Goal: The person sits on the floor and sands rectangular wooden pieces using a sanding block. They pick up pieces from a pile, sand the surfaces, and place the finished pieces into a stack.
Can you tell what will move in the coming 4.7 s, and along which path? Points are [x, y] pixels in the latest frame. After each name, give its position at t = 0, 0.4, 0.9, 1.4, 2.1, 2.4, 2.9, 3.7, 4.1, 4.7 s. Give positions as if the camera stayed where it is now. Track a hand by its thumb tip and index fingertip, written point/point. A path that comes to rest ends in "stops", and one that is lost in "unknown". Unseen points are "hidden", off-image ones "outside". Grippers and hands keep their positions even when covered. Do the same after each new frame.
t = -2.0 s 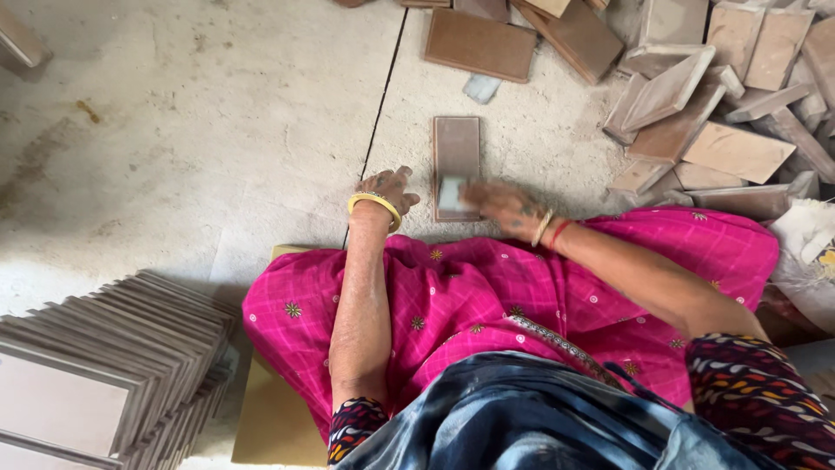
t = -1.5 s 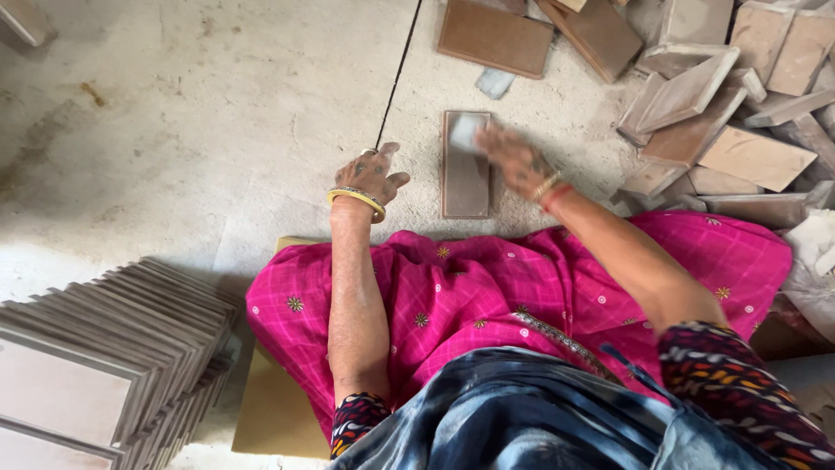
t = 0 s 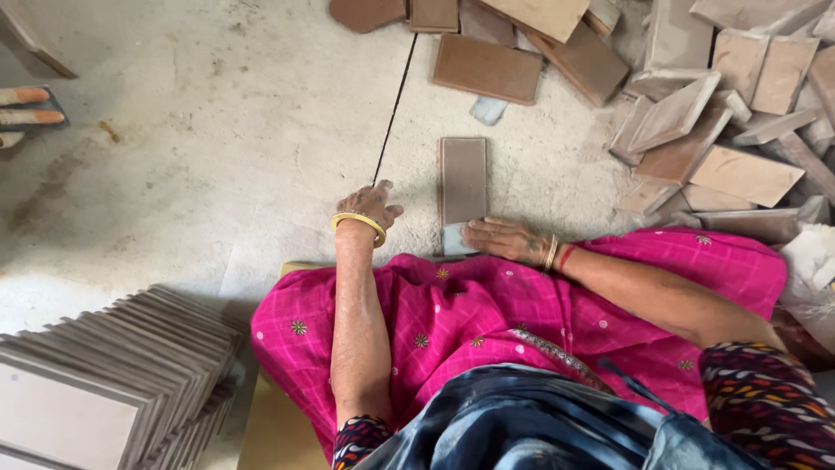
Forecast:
brown rectangular wooden piece: [463, 187] [463, 187] [447, 179] [461, 182] [443, 192] [453, 191] [455, 200] [447, 186] [461, 194] [450, 206]
pale blue sanding block: [463, 238] [441, 240] [441, 228] [456, 220] [477, 208] [520, 160] [449, 168] [514, 150] [473, 153] [432, 168]
left hand: [400, 208]/[389, 185] [404, 178]/[396, 159] [449, 172]/[396, 120] [439, 157]/[411, 108] [425, 172]/[414, 159] [441, 179]/[432, 160] [460, 186]/[455, 175] [442, 171]/[428, 159] [453, 179]/[438, 155] [443, 185]/[439, 171]
right hand: [479, 230]/[451, 220] [466, 235]/[439, 230] [469, 240]/[444, 225] [445, 232]/[423, 215] [496, 217]/[488, 206] [525, 178]/[523, 164] [474, 178]/[462, 154] [531, 158]/[526, 140] [506, 174]/[492, 147] [466, 176]/[445, 161]

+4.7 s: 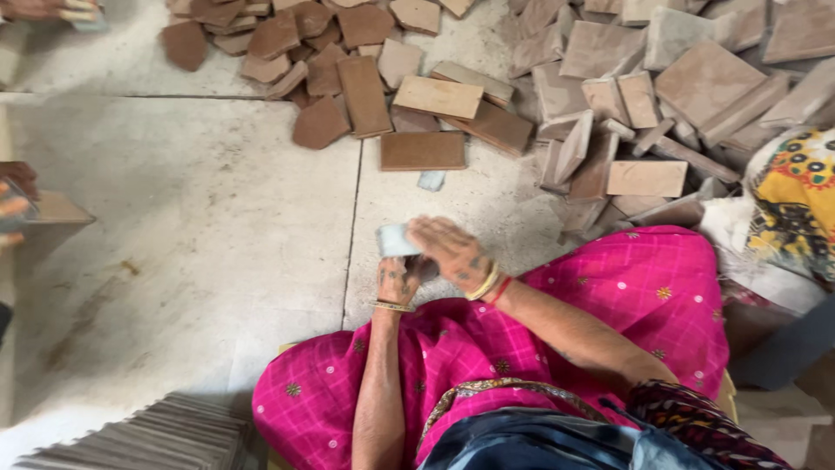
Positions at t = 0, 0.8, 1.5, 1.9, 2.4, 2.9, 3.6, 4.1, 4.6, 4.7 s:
brown rectangular wooden piece: [420, 265] [440, 251] [434, 238] [441, 238] [445, 252] [444, 252] [434, 247] [438, 256] [436, 244] [439, 245]
pale blue sanding block: [403, 239] [427, 224] [496, 207] [474, 212] [433, 238] [436, 234] [420, 248] [423, 247] [480, 217] [465, 224]
left hand: [422, 254]/[416, 242] [437, 245]/[427, 235] [430, 235]/[417, 220] [439, 235]/[428, 223] [442, 245]/[436, 223] [446, 242]/[438, 230] [426, 245]/[430, 228] [431, 248]/[432, 228] [433, 243]/[423, 230] [435, 243]/[425, 231]
right hand: [435, 240]/[413, 230] [457, 227]/[435, 216] [509, 212]/[509, 201] [494, 209]/[484, 204] [460, 230]/[446, 228] [455, 226]/[448, 224] [440, 236]/[432, 232] [450, 241]/[437, 235] [494, 223]/[497, 217] [486, 222]/[477, 218]

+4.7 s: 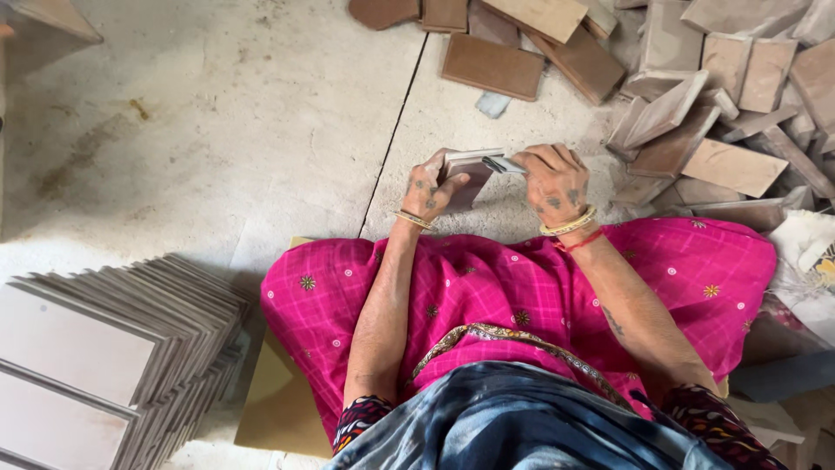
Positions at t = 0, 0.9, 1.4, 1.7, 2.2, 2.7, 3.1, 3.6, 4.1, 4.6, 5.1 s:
brown rectangular wooden piece: [470, 179] [470, 195] [472, 197] [476, 187] [471, 177] [472, 181] [469, 187] [462, 190] [461, 175] [475, 173] [473, 177]
pale blue sanding block: [506, 164] [465, 180] [468, 183] [494, 181] [523, 166] [468, 181] [463, 187] [454, 186] [569, 162] [505, 152] [490, 167]
left hand: [467, 176]/[460, 159] [483, 188]/[477, 167] [480, 193]/[480, 171] [474, 185]/[477, 167] [470, 174]/[464, 159] [461, 186]/[467, 157] [469, 189]/[468, 158] [458, 184]/[460, 161] [458, 168]/[448, 153] [473, 172]/[470, 151] [471, 177]/[471, 154]
right hand: [529, 168]/[522, 161] [487, 169]/[482, 170] [484, 173]/[482, 172] [518, 172]/[510, 167] [540, 166]/[532, 160] [487, 180]/[480, 171] [483, 187]/[477, 179] [472, 183]/[469, 178] [560, 173]/[574, 160] [523, 153]/[513, 147] [508, 162]/[500, 157]

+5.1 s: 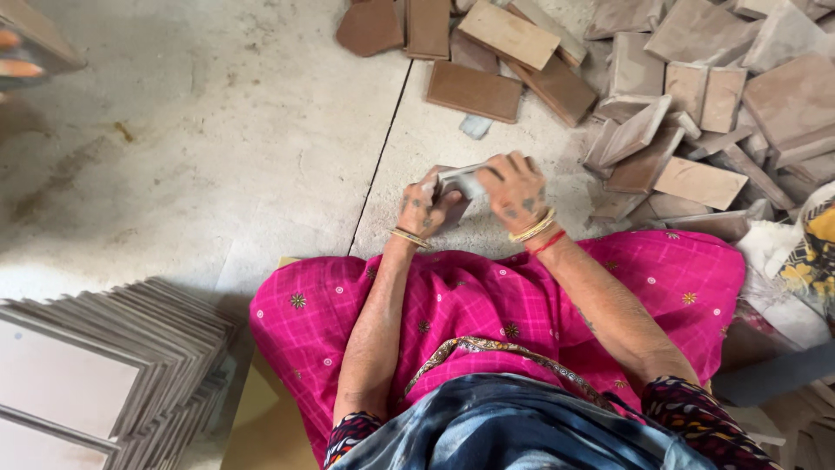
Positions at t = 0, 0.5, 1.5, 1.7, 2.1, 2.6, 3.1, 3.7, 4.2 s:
brown rectangular wooden piece: [458, 196] [458, 205] [440, 201] [433, 207] [433, 213] [440, 209] [424, 215] [432, 206] [437, 207]
pale blue sanding block: [474, 187] [464, 191] [480, 193] [444, 201] [438, 205] [480, 209] [412, 202] [402, 197] [400, 201]
left hand: [456, 196]/[455, 174] [453, 201]/[458, 179] [415, 205]/[411, 177] [422, 208]/[417, 183] [425, 214]/[425, 194] [418, 211]/[411, 191] [408, 211]/[403, 195] [410, 213]/[408, 187] [409, 210]/[410, 184]
right hand: [491, 181]/[483, 176] [487, 189]/[475, 183] [476, 197]/[480, 187] [452, 202]/[446, 186] [444, 203]/[439, 195] [490, 208]/[483, 206] [431, 202]/[431, 206] [422, 204]/[421, 203] [414, 202]/[417, 204]

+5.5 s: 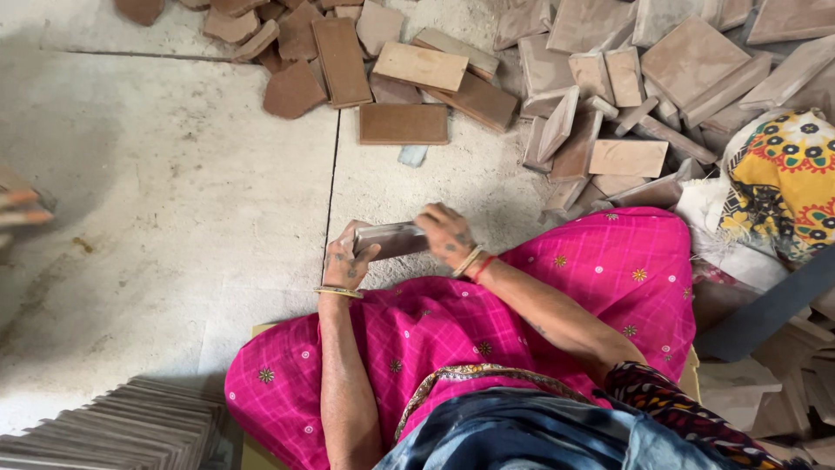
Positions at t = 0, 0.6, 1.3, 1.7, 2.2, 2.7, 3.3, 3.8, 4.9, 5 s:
brown rectangular wooden piece: [395, 240] [403, 233] [407, 233] [398, 246] [401, 246] [397, 243] [398, 239] [389, 244] [425, 222] [425, 222]
pale blue sanding block: [420, 230] [471, 218] [410, 230] [383, 236] [387, 239] [428, 234] [419, 234] [452, 229] [455, 204] [451, 207]
left hand: [378, 246]/[371, 231] [382, 240]/[369, 226] [388, 239]/[380, 220] [382, 248]/[379, 230] [386, 247]/[382, 232] [384, 247]/[373, 231] [386, 245]/[372, 231] [368, 258]/[360, 236] [427, 225]/[412, 209] [428, 224]/[414, 209]
right hand: [419, 222]/[416, 222] [473, 218]/[472, 213] [413, 223]/[414, 223] [390, 227]/[386, 229] [394, 226]/[389, 229] [427, 220]/[428, 225] [427, 226]/[430, 227] [453, 233]/[456, 223] [464, 195]/[459, 196] [461, 200]/[455, 199]

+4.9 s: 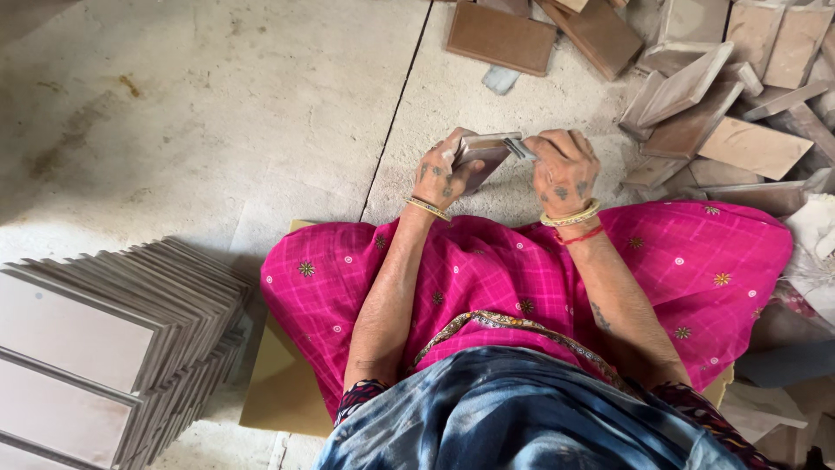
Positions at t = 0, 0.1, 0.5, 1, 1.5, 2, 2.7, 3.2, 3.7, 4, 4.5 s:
pale blue sanding block: [522, 149] [517, 151] [512, 165] [508, 160] [517, 163] [517, 154] [559, 159] [479, 157] [475, 157] [553, 147] [516, 145]
left hand: [483, 164]/[473, 141] [485, 163]/[475, 143] [490, 173]/[487, 152] [485, 175]/[483, 153] [485, 170]/[478, 151] [475, 172]/[478, 154] [470, 160]/[456, 139] [472, 169]/[463, 145] [471, 175]/[465, 149] [471, 156]/[461, 138] [479, 157]/[468, 137]
right hand: [535, 142]/[530, 141] [530, 146]/[525, 144] [523, 152]/[521, 155] [532, 149]/[523, 150] [533, 152]/[523, 140] [511, 152]/[496, 132] [571, 164]/[563, 138] [477, 160]/[459, 137] [489, 161]/[467, 134] [564, 152]/[557, 132] [539, 146]/[523, 133]

